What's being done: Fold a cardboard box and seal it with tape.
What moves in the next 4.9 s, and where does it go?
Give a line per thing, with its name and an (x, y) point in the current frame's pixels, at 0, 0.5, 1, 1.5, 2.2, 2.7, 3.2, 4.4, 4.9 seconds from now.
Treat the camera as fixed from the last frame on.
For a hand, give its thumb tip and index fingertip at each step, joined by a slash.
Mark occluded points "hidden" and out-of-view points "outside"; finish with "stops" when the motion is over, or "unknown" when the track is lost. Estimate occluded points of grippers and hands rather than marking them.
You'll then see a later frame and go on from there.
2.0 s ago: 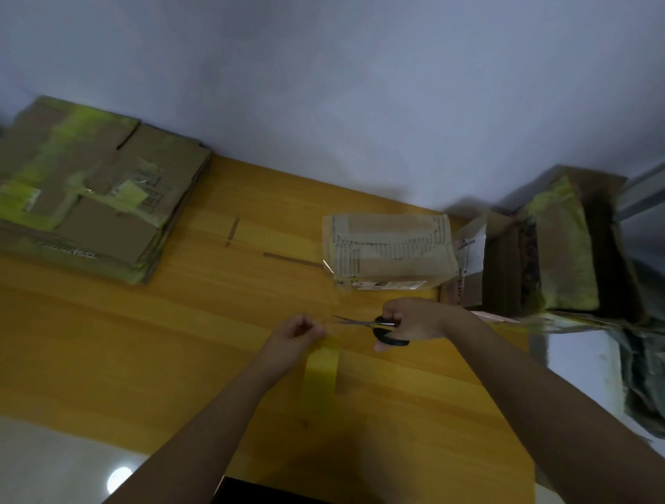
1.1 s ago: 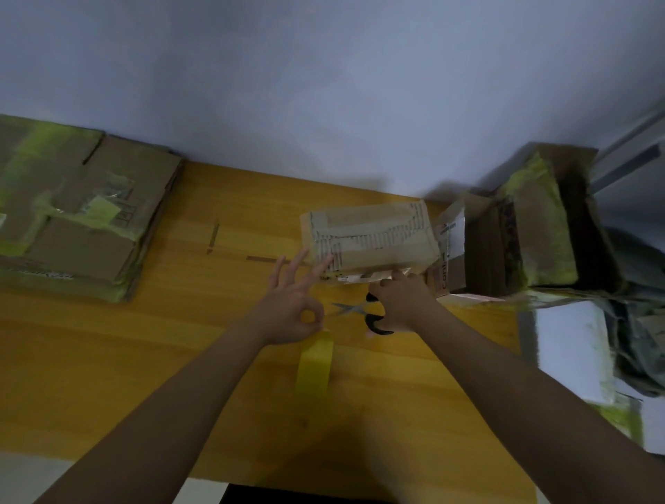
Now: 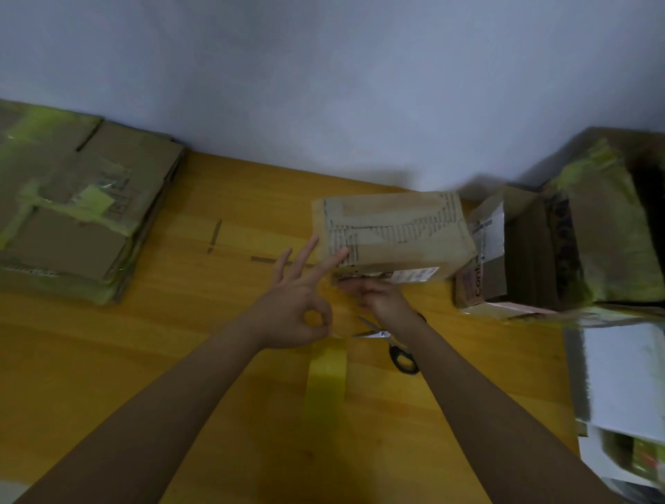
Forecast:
brown cardboard box with printed text: (394, 237) (394, 237) (394, 237) (394, 237) (391, 241) (375, 219) (343, 224) (323, 267) (322, 270)
roll of yellowish clear tape: (327, 379) (323, 387) (326, 405) (385, 436) (380, 417) stops
left hand: (337, 331)/(326, 334) (335, 333)/(326, 336) (338, 335)/(340, 334) (286, 429)/(332, 394) (304, 246)/(313, 190) (315, 235)/(320, 194) (275, 125)/(301, 125) (311, 199)/(318, 187) (305, 207)/(307, 198)
right hand: (357, 297)/(336, 283) (361, 309)/(342, 301) (320, 356)/(359, 330) (344, 430)/(388, 375) (355, 309)/(375, 272) (329, 288)/(365, 233) (383, 197)/(403, 158) (351, 214)/(336, 205) (336, 231)/(333, 189)

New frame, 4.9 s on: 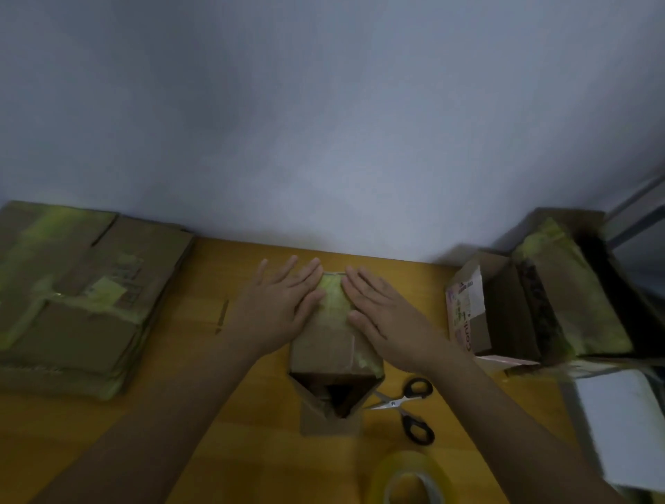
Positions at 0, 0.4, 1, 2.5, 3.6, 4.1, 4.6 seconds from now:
brown cardboard box with printed text: (335, 345) (335, 345) (319, 391) (323, 322) (340, 359) stops
roll of yellowish clear tape: (409, 484) (409, 484) (409, 484) (409, 484) (418, 503) (443, 470) (430, 404)
left hand: (321, 291)/(317, 279) (317, 304)/(311, 278) (364, 316)/(276, 281) (335, 316)/(311, 277) outside/(377, 452) (390, 467)/(403, 428) (409, 372)/(399, 340)
right hand: (352, 311)/(342, 272) (353, 282)/(347, 261) (356, 309)/(336, 300) (355, 334)/(359, 332) outside outside/(418, 476) (407, 455)/(411, 424)

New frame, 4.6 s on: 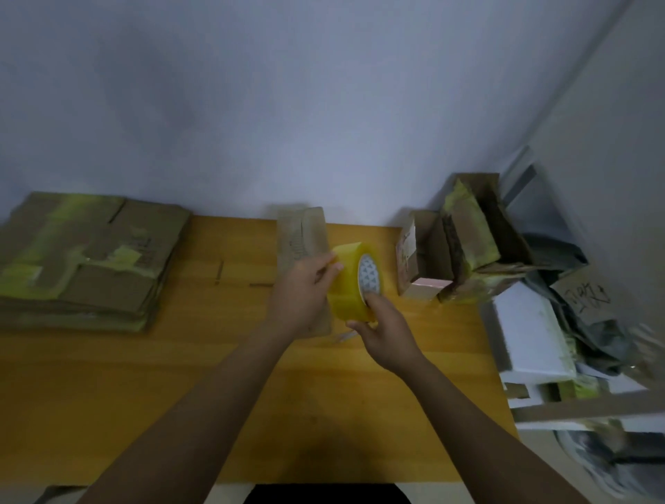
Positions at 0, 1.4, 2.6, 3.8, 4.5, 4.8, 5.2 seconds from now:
roll of yellowish clear tape: (354, 282) (308, 243) (328, 233) (360, 284) (367, 309) (365, 298) (366, 285)
left hand: (339, 260)/(336, 248) (306, 250)/(306, 241) (320, 214)/(329, 205) (332, 259)/(327, 261) (264, 262)/(260, 267) (252, 271)/(247, 276) (261, 268)/(251, 276)
right hand: (345, 318)/(348, 303) (326, 243)/(317, 242) (330, 239)/(320, 227) (348, 262)/(358, 262) (347, 290)/(361, 287) (346, 277)/(349, 278) (336, 266)/(348, 267)

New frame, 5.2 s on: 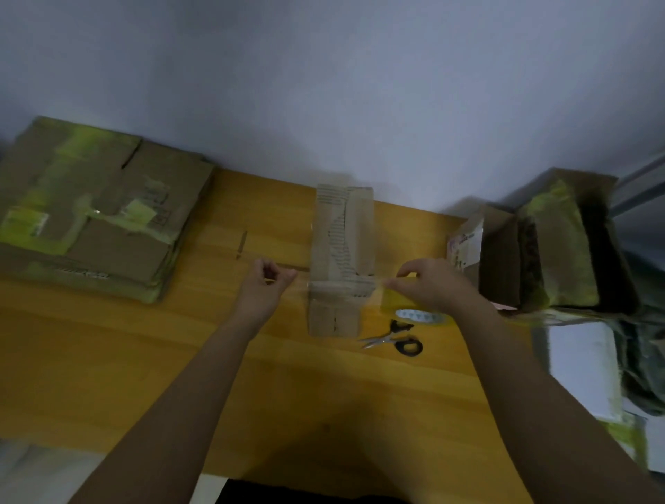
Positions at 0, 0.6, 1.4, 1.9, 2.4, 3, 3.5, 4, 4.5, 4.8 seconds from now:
brown cardboard box with printed text: (342, 257) (342, 257) (342, 257) (342, 257) (341, 242) (340, 233) (347, 230) (345, 236) stops
black-handled scissors: (394, 339) (394, 339) (394, 339) (394, 339) (394, 339) (394, 339) (394, 339) (419, 360) (433, 363) (424, 360)
roll of yellowish clear tape: (416, 304) (413, 305) (405, 303) (401, 306) (391, 302) (383, 349) (375, 370) stops
left hand: (292, 266)/(279, 273) (301, 273)/(284, 279) (298, 297)/(294, 300) (317, 273)/(296, 268) (354, 260)/(342, 241) (343, 263)/(352, 222) (351, 273)/(334, 248) (374, 357)/(347, 331) (384, 364)/(355, 339) (378, 364)/(352, 336)
right hand: (383, 276)/(395, 273) (378, 279)/(392, 279) (375, 280)/(388, 280) (374, 279)/(386, 283) (371, 290)/(377, 283) (361, 318)/(373, 312) (365, 345)/(368, 342) (442, 364)/(409, 338) (457, 366)/(428, 337) (439, 373)/(438, 359)

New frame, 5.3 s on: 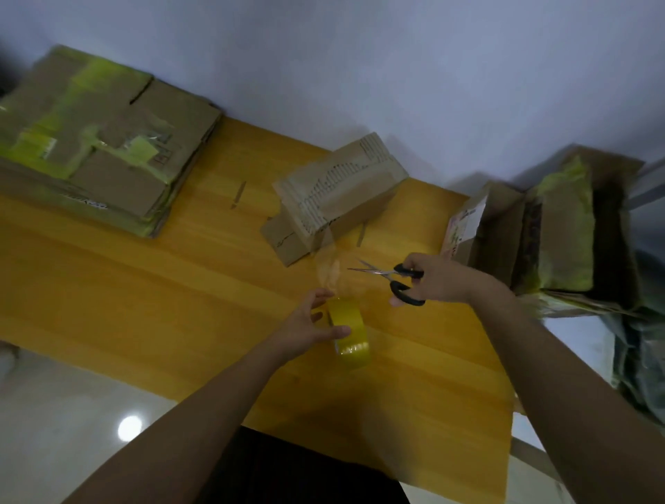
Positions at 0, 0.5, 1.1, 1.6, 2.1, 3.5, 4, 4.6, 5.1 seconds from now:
black-handled scissors: (393, 279) (372, 269) (366, 267) (366, 273) (370, 269) (371, 271) (377, 280) stops
roll of yellowish clear tape: (348, 331) (347, 326) (347, 324) (348, 328) (349, 334) (346, 319) (347, 320) (379, 338) (381, 337)
left hand: (353, 328)/(338, 294) (349, 324)/(335, 294) (346, 307)/(333, 294) (346, 308)/(333, 298) (352, 323)/(335, 309) (341, 286)/(328, 283) (335, 290)/(327, 283) (316, 338)/(342, 314) (297, 306)/(323, 292)
right hand: (386, 299)/(399, 279) (368, 281)/(391, 275) (367, 279)/(383, 264) (363, 284)/(382, 267) (365, 279)/(385, 265) (381, 278)/(383, 258) (341, 306)/(337, 308) (356, 358)/(369, 337) (359, 337)/(375, 325)

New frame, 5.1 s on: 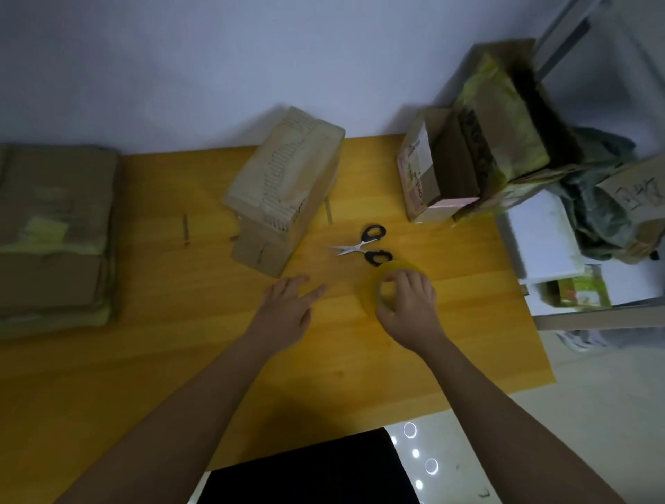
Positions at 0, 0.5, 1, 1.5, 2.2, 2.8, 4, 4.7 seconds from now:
brown cardboard box with printed text: (285, 187) (290, 185) (293, 193) (293, 192) (285, 198) (296, 210) (292, 236) (288, 242)
left hand: (308, 306)/(325, 281) (276, 166)/(280, 149) (287, 188)/(280, 161) (288, 191)/(280, 162) (231, 192)/(249, 184) (218, 149)/(247, 148) (258, 162)/(265, 148) (273, 171)/(258, 148)
right hand: (379, 303)/(387, 285) (313, 223)/(309, 215) (338, 229)/(329, 220) (310, 223)/(323, 205) (332, 221)/(315, 219) (358, 148)/(317, 154) (304, 163)/(288, 152) (273, 162)/(272, 134)

